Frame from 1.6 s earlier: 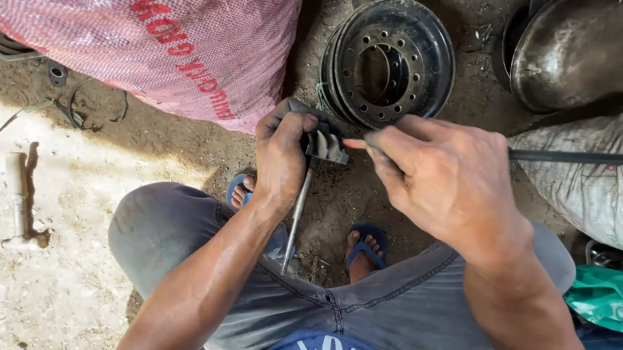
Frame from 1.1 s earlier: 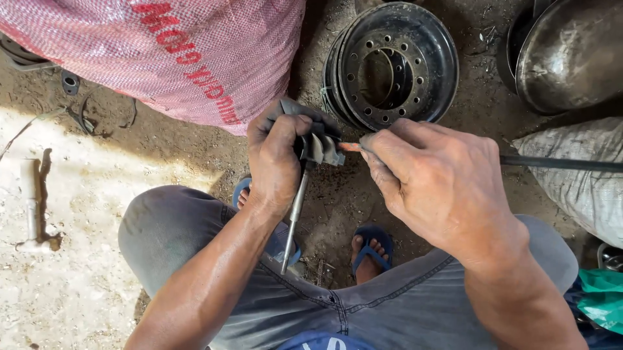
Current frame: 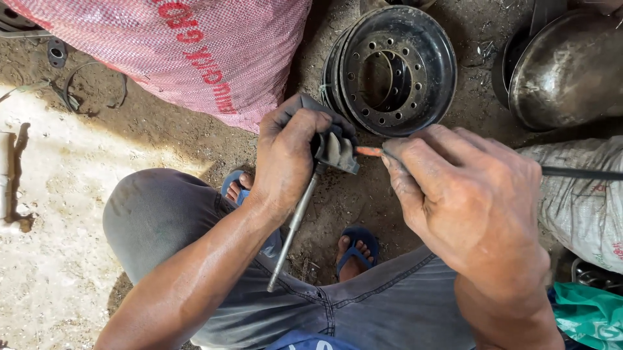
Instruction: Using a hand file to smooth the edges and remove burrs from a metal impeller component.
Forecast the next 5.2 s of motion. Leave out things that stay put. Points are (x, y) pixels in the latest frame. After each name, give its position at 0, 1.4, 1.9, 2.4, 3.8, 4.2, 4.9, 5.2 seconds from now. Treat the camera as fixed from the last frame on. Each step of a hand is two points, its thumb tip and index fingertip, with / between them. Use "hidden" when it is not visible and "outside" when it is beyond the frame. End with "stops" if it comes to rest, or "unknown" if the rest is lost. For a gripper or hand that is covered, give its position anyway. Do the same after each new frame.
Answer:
metal impeller with shaft: (332, 152) (328, 138) (326, 137) (327, 137) (329, 138) (331, 138) (324, 135) (323, 128)
hacksaw blade file with orange tip: (547, 171) (531, 162) (516, 164) (505, 169) (505, 159) (508, 148) (497, 155) (488, 165)
left hand: (324, 120)/(326, 131) (316, 105)/(329, 114) (308, 101)/(332, 116) (309, 102)/(321, 115) (312, 106)/(331, 119) (313, 106)/(338, 118) (309, 99)/(326, 113) (303, 92)/(322, 106)
right hand: (393, 154)/(394, 156) (384, 164)/(393, 171) (385, 134)/(388, 137) (383, 134)/(385, 140) (375, 145)/(363, 140) (379, 146)/(383, 150) (373, 143)/(364, 142) (370, 138)/(378, 137)

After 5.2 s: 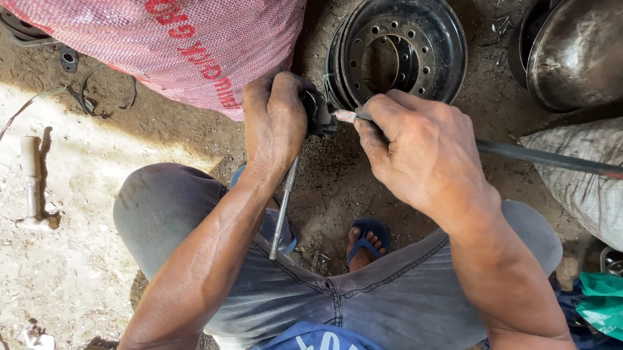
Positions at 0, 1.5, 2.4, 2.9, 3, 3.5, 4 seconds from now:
metal impeller with shaft: (315, 117) (295, 98) (310, 112) (310, 112) (309, 111) (297, 104) (313, 114)
hacksaw blade file with orange tip: (489, 147) (414, 114) (495, 137) (499, 130) (500, 129) (512, 133) (496, 145)
left hand: (293, 80)/(314, 94) (262, 69)/(294, 71) (287, 80)/(319, 90) (287, 80)/(318, 91) (287, 79)/(318, 91) (269, 71)/(299, 79) (293, 83)/(321, 91)
right hand: (364, 125)/(372, 123) (376, 116)/(381, 109) (356, 120)/(364, 131) (360, 121)/(364, 125) (360, 119)/(363, 123) (360, 133)/(358, 135) (347, 117)/(372, 141)

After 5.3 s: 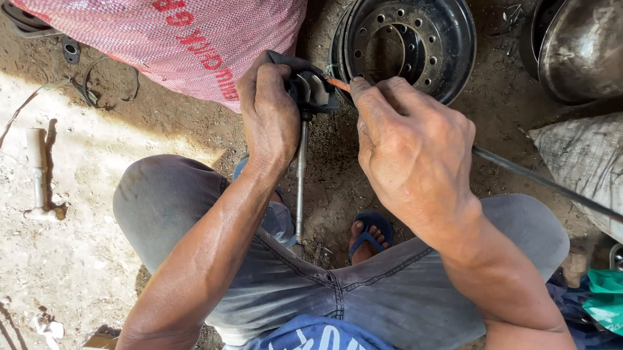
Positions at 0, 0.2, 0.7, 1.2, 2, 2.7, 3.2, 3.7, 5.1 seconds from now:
metal impeller with shaft: (310, 94) (310, 94) (308, 95) (311, 99) (319, 100) (312, 99) (311, 98) (296, 89) (309, 98)
hacksaw blade file with orange tip: (483, 154) (473, 156) (519, 110) (518, 111) (497, 136) (505, 138) (502, 138) (511, 142) (529, 133)
left hand: (279, 68)/(310, 72) (281, 69)/(309, 71) (278, 64)/(315, 70) (289, 67)/(318, 77) (298, 72)/(321, 77) (289, 65)/(313, 74) (291, 63)/(312, 73) (268, 52)/(286, 68) (288, 67)/(314, 77)
right hand: (377, 102)/(357, 84) (356, 99)/(348, 80) (377, 115)/(371, 103) (376, 98)/(374, 96) (357, 101)/(350, 102) (366, 124)/(356, 116) (363, 127)/(357, 114) (371, 134)/(356, 123) (398, 85)/(387, 61)

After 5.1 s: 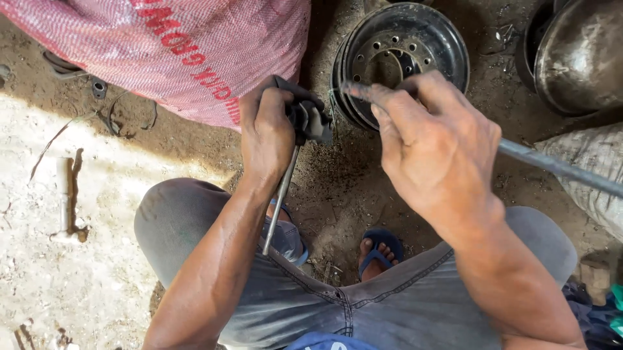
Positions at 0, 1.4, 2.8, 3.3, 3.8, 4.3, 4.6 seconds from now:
hacksaw blade file with orange tip: (508, 148) (496, 133) (489, 146) (475, 144) (475, 146) (491, 139) (484, 134)
left hand: (287, 97)/(310, 104) (298, 98)/(324, 106) (279, 96)/(303, 97) (282, 95)/(305, 97) (281, 95)/(305, 99) (281, 94)/(308, 98) (284, 94)/(310, 101)
right hand: (386, 109)/(374, 88) (354, 124)/(354, 123) (364, 119)/(350, 118) (364, 120)/(340, 109) (360, 125)/(340, 116) (359, 124)/(345, 124) (357, 127)/(373, 147)

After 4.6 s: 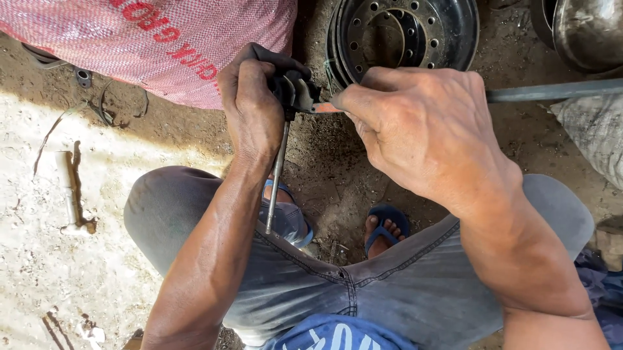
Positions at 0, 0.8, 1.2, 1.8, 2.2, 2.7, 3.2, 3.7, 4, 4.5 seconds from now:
metal impeller with shaft: (293, 95) (294, 96) (292, 95) (300, 97) (303, 101) (306, 99) (296, 94) (293, 93) (284, 90) (284, 88)
hacksaw blade file with orange tip: (496, 95) (493, 94) (498, 100) (501, 130) (509, 98) (494, 112) (518, 97) (512, 102) (504, 90) (523, 107)
left hand: (265, 65)/(296, 72) (268, 66)/(302, 73) (261, 63)/(292, 70) (267, 69)/(296, 75) (273, 77)/(304, 75) (277, 74)/(304, 74) (268, 69)/(293, 69) (258, 69)/(283, 69) (250, 66)/(266, 66) (255, 61)/(261, 67)
right hand: (350, 98)/(368, 119) (350, 90)/(333, 86) (355, 100)/(336, 107) (356, 99)/(347, 93) (356, 104)/(356, 105) (357, 97)/(342, 93) (366, 111)/(369, 112) (363, 97)/(350, 97) (353, 107)/(357, 109) (376, 74)/(359, 62)

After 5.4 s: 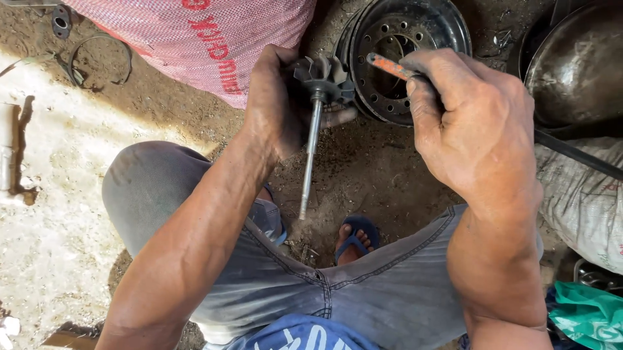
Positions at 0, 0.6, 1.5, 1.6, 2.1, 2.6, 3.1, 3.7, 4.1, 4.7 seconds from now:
metal impeller with shaft: (320, 85) (321, 97) (321, 100) (320, 96) (312, 84) (316, 86) (315, 86) (320, 89) (314, 89) (316, 84)
hacksaw blade file with orange tip: (541, 138) (518, 141) (506, 134) (497, 137) (482, 153) (482, 145) (511, 143) (489, 153) (501, 153) (498, 154)
left hand: (298, 52)/(317, 67) (302, 47)/(321, 74) (307, 53)/(325, 81) (304, 53)/(332, 81) (287, 44)/(313, 51) (294, 49)/(322, 64) (295, 49)/(328, 63) (300, 54)/(328, 67) (295, 52)/(325, 66) (295, 46)/(325, 60)
right hand: (417, 81)/(409, 62) (394, 101)/(378, 74) (386, 92)/(372, 76) (379, 97)/(368, 82) (388, 123)/(352, 86) (383, 123)/(350, 86) (404, 107)/(372, 72) (386, 122)/(356, 91) (403, 89)/(390, 54) (388, 123)/(349, 89)

